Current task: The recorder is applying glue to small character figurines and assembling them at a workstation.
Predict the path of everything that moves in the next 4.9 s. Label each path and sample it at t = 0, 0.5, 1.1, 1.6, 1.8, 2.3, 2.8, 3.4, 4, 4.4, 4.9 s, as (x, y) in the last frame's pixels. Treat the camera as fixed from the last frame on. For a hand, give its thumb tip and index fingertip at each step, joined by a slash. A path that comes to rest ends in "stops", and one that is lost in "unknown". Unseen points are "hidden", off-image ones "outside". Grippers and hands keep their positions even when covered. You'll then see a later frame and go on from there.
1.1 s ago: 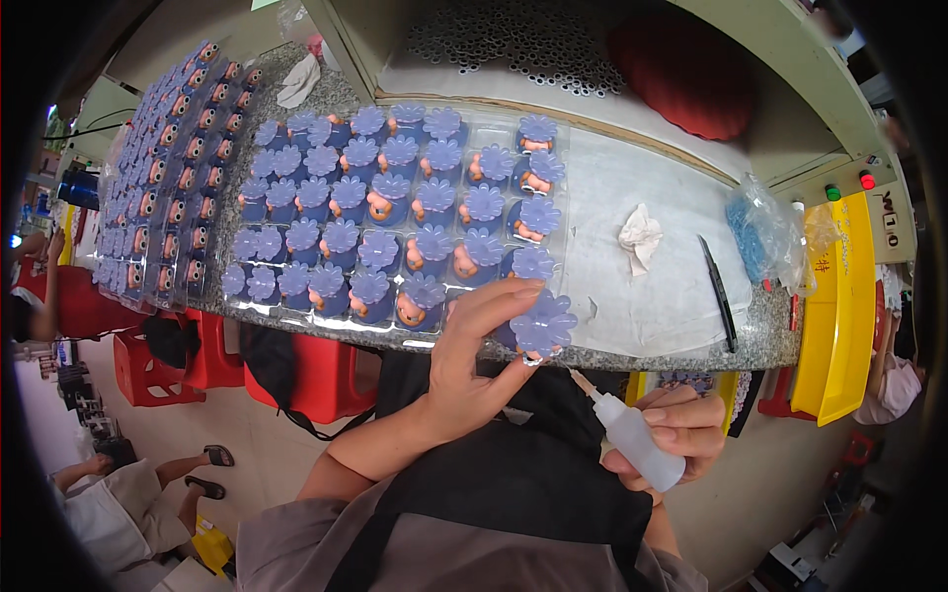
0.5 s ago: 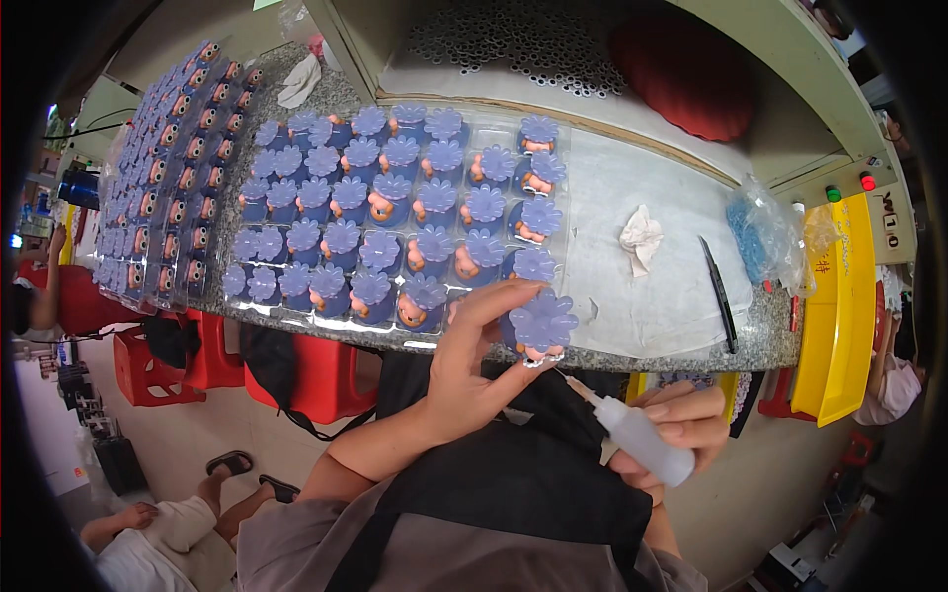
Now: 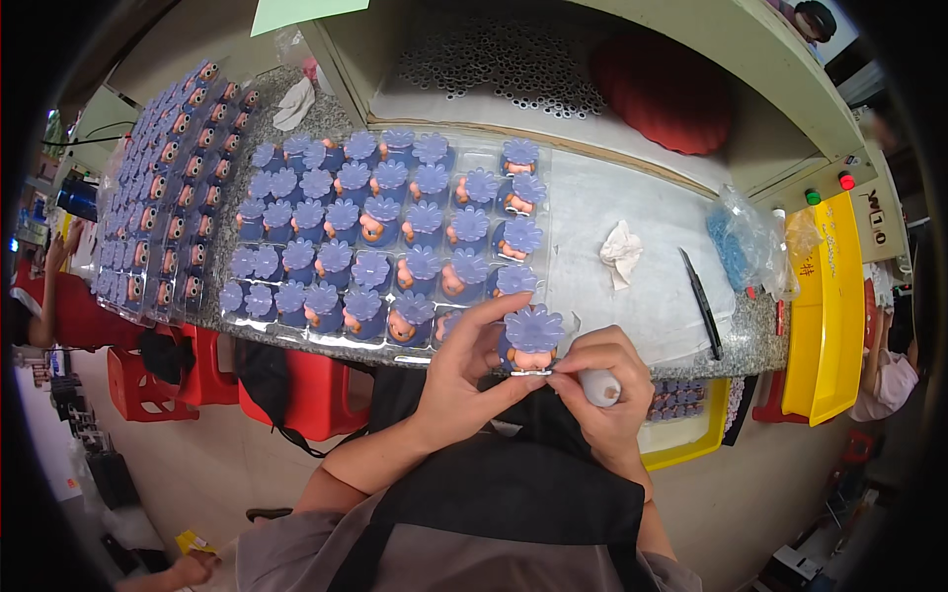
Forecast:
left hand: (537, 383)/(521, 299) (537, 381)/(525, 300) (532, 385)/(530, 307) (533, 383)/(525, 306) (521, 378)/(515, 339) (524, 375)/(520, 361) (526, 378)/(522, 363) (529, 381)/(535, 325) (529, 373)/(536, 317) (528, 374)/(536, 324) (521, 390)/(517, 332)
right hand: (550, 376)/(566, 368) (548, 373)/(563, 366) (553, 377)/(580, 347) (552, 374)/(570, 328) (557, 371)/(571, 329) (557, 377)/(572, 335) (557, 377)/(575, 335) (551, 380)/(565, 338) (551, 376)/(563, 335) (552, 377)/(562, 336) (577, 380)/(590, 317)

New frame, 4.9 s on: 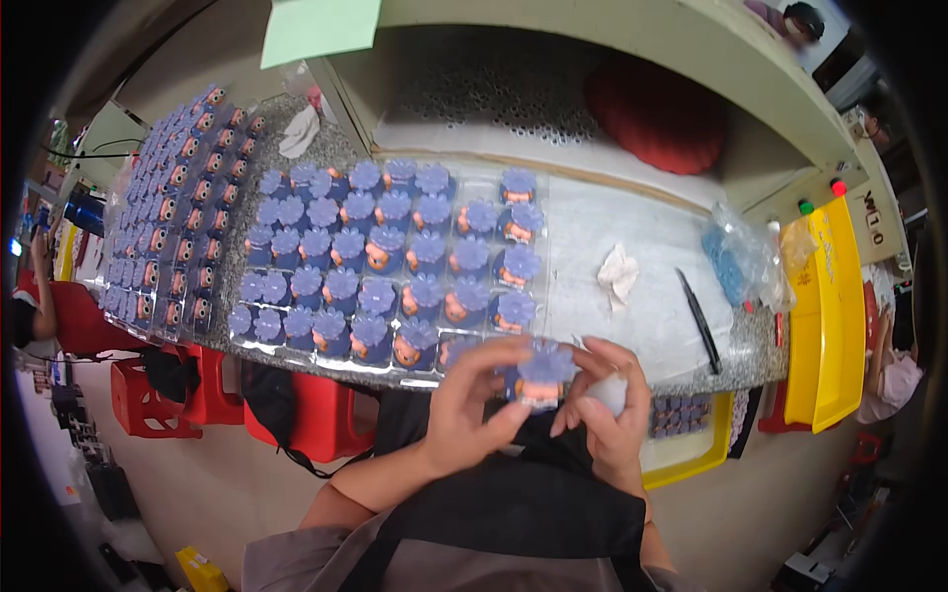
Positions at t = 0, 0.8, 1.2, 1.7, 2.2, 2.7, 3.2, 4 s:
left hand: (523, 412)/(520, 357) (535, 383)/(530, 328) (539, 397)/(545, 342) (483, 179)/(473, 147) (471, 223)/(495, 206) (464, 225)/(442, 195) (573, 405)/(574, 320) (561, 411)/(545, 321)
right hand: (577, 401)/(589, 341) (553, 383)/(562, 334) (552, 397)/(568, 345) (616, 366)/(637, 316) (623, 367)/(638, 326) (626, 378)/(642, 345) (643, 395)/(648, 325) (625, 474)/(674, 431)

